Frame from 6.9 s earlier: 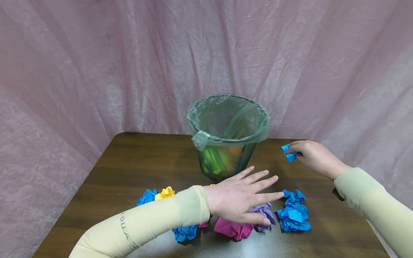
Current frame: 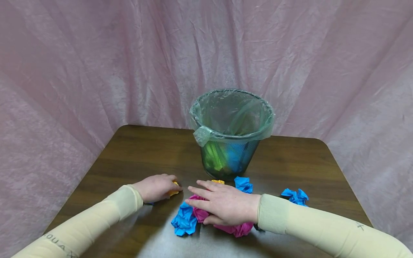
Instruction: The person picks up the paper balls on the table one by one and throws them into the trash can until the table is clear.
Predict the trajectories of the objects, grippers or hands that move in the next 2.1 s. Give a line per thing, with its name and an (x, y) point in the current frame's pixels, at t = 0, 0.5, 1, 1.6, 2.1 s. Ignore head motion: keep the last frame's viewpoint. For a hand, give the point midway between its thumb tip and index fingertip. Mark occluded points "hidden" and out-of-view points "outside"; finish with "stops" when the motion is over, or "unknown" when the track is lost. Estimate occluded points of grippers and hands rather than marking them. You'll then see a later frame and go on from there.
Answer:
yellow crumpled paper ball: (173, 189) (173, 185) (168, 176) (162, 154) (160, 138)
left hand: (175, 194) (175, 190) (171, 182) (167, 160) (166, 143)
right hand: (194, 212) (192, 211) (194, 208) (192, 198) (196, 180)

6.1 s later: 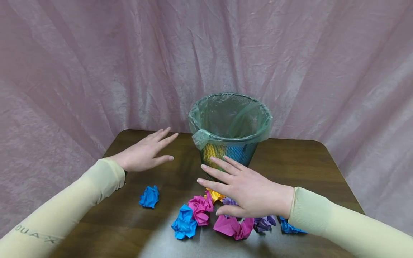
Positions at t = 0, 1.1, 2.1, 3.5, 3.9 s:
blue crumpled paper ball: (149, 197) (149, 197) (154, 195) (159, 171) (158, 152)
left hand: (173, 146) (158, 199) (158, 202) (163, 177) (163, 161)
right hand: (206, 197) (191, 215) unknown

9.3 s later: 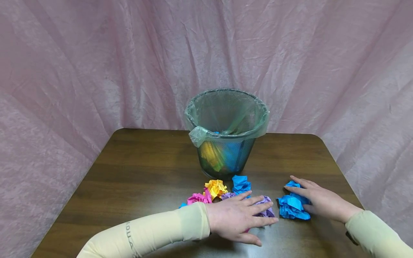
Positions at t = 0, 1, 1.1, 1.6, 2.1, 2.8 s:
blue crumpled paper ball: (294, 188) (306, 190) (305, 190) (304, 191) (306, 191) (311, 177)
blue crumpled paper ball: (293, 207) (289, 190) stops
right hand: (289, 197) (297, 192) (296, 192) (297, 189) (300, 188) (306, 177)

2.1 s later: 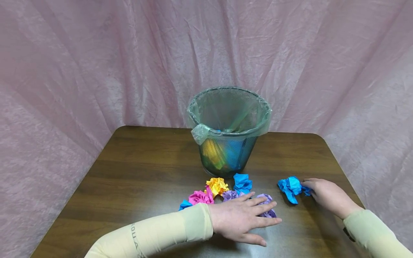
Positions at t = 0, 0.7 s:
blue crumpled paper ball: (307, 190) (312, 176)
right hand: (301, 187) (308, 176)

